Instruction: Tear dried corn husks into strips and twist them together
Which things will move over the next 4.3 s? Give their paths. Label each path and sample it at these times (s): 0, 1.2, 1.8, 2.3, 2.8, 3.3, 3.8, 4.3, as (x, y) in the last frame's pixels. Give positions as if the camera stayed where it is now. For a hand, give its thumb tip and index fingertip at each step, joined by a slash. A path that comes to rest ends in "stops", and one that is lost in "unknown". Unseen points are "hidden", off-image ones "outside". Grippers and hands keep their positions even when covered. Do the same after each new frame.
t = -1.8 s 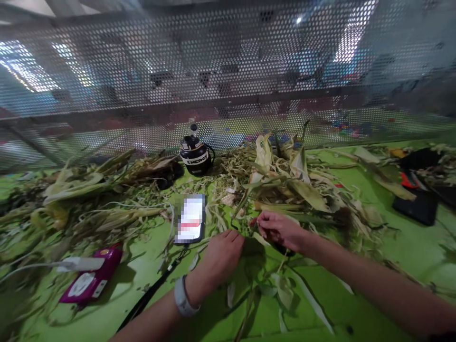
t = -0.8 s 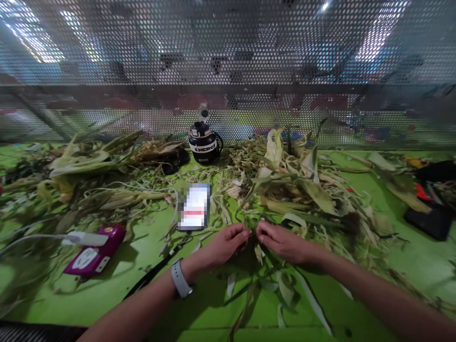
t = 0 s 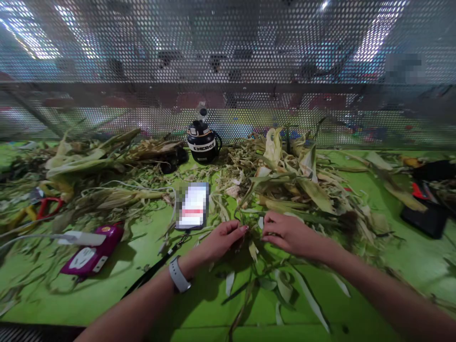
small twisted corn husk strip: (252, 235) (248, 240) (249, 233) (248, 244) (248, 244) (249, 225) (241, 209) (250, 234)
left hand: (250, 229)/(241, 242) (242, 237)/(249, 240) (245, 233)/(250, 231) (255, 245)/(253, 246) (254, 247)/(255, 251) (242, 227)/(243, 225) (229, 211)/(229, 211) (246, 229)/(242, 234)
right hand: (263, 239)/(264, 241) (255, 247)/(254, 250) (252, 240)/(252, 245) (251, 236)/(254, 238) (250, 242)/(252, 246) (255, 232)/(259, 236) (266, 211)/(273, 223) (271, 208)/(279, 218)

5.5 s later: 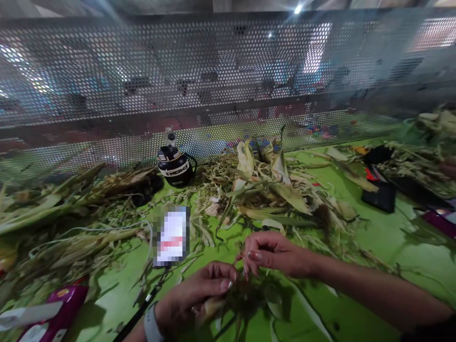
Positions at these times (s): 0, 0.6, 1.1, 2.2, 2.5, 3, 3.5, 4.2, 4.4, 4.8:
small twisted corn husk strip: (234, 283) (244, 274) (203, 228) (211, 226) (208, 224) (215, 227) (218, 232) (221, 235) stops
black-handled scissors: hidden (260, 247) (260, 247) (258, 245) (267, 232) (267, 231) (256, 239) (254, 241) stops
left hand: (231, 285)/(239, 289) (241, 277)/(239, 282) (202, 236)/(207, 232) (211, 229)/(208, 222) (210, 228)/(207, 223) (216, 233)/(214, 227) (220, 240)/(220, 231) (223, 245)/(223, 233) stops
right hand: (252, 257)/(259, 273) (256, 229)/(260, 242) (260, 205)/(260, 205) (282, 244)/(275, 243) (286, 236)/(279, 229) (283, 245)/(278, 233) (268, 250)/(269, 240) (264, 253)/(265, 245) stops

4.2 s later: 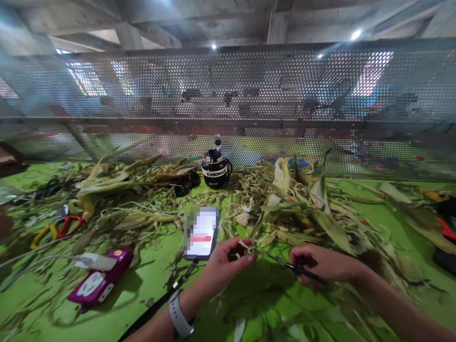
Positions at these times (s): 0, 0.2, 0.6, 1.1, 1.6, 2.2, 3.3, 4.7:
small twisted corn husk strip: (252, 248) (251, 249) (251, 250) (253, 257) (252, 248) (256, 259) (260, 269) (248, 238)
black-handled scissors: (292, 267) (292, 268) (292, 269) (291, 271) (296, 279) (310, 266) (297, 278) (283, 258)
left hand: (254, 259)/(252, 246) (254, 260)/(252, 247) (256, 262)/(255, 249) (256, 269)/(256, 252) (254, 259)/(250, 245) (255, 270)/(249, 254) (254, 276)/(249, 262) (247, 244)/(245, 239)
right hand: (296, 285)/(296, 275) (296, 282)/(296, 276) (297, 284)/(295, 277) (306, 288)/(299, 285) (302, 293)/(301, 284) (333, 280)/(325, 273) (303, 297)/(299, 286) (279, 270)/(287, 268)

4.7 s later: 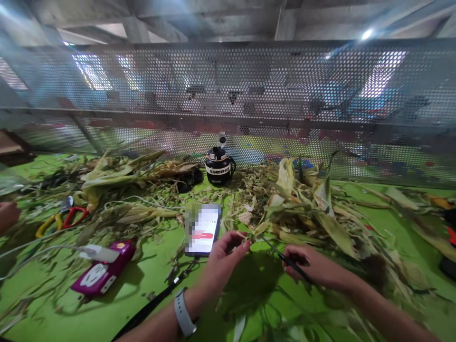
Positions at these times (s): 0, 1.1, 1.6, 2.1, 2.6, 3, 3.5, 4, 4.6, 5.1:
small twisted corn husk strip: (251, 237) (252, 241) (260, 249) (264, 256) (269, 263) (265, 258) (247, 238) (240, 230) (242, 231) (244, 232)
black-handled scissors: (286, 259) (287, 255) (284, 244) (281, 248) (288, 245) (284, 245) (288, 244) (277, 264) (279, 262) (282, 256)
left hand: (250, 243)/(247, 238) (252, 247)/(251, 240) (254, 251)/(250, 238) (263, 266)/(258, 251) (265, 273)/(265, 261) (265, 269)/(261, 256) (247, 244)/(240, 235) (240, 237)/(232, 230) (244, 240)/(236, 232) (246, 240)/(239, 231)
right hand: (280, 270)/(289, 269) (278, 264)/(289, 264) (274, 260)/(277, 249) (271, 266)/(275, 255) (278, 267)/(281, 258) (274, 264)/(279, 251) (279, 251)/(284, 254) (274, 268)/(280, 281) (274, 271)/(281, 275) (276, 264)/(286, 267)

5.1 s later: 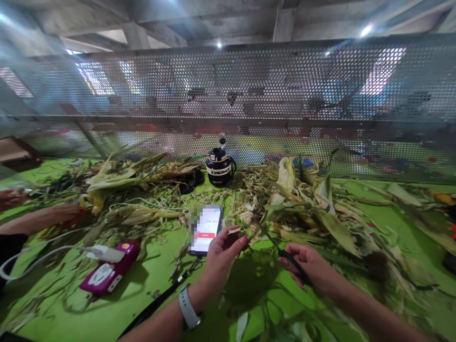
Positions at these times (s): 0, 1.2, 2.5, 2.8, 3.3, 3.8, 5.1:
small twisted corn husk strip: (245, 231) (242, 243) (247, 239) (248, 241) (260, 248) (255, 243) (269, 241)
black-handled scissors: (283, 254) (273, 279) (284, 328) (275, 335) (277, 339) stops
left hand: (247, 239)/(241, 230) (246, 244)/(238, 237) (243, 235)/(240, 232) (247, 239)/(247, 232) (261, 259)/(264, 248) (248, 254)/(256, 243) (255, 256)/(259, 252)
right hand: (277, 262)/(288, 265) (273, 296)/(274, 297) outside/(292, 327) outside/(296, 336) (258, 247)/(269, 257) (255, 245)/(263, 258) (289, 233)/(289, 237)

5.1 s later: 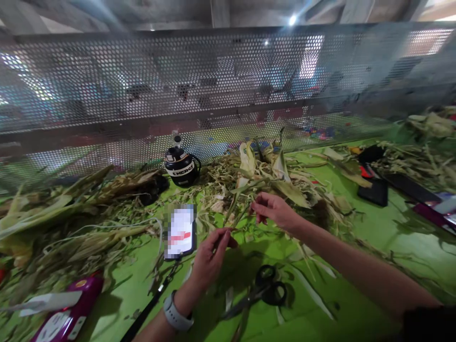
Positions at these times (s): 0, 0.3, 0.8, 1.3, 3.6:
small twisted corn husk strip: (239, 219) (243, 218) (254, 209) (256, 208) hidden
left hand: (229, 235)/(233, 231) (233, 230)/(231, 218) (257, 215)/(254, 205) (253, 223)/(255, 210) (246, 178)/(246, 168)
right hand: (250, 205)/(254, 209) (250, 208)/(256, 211) (259, 206)/(262, 206) (257, 213)/(261, 206) (261, 162)/(257, 160)

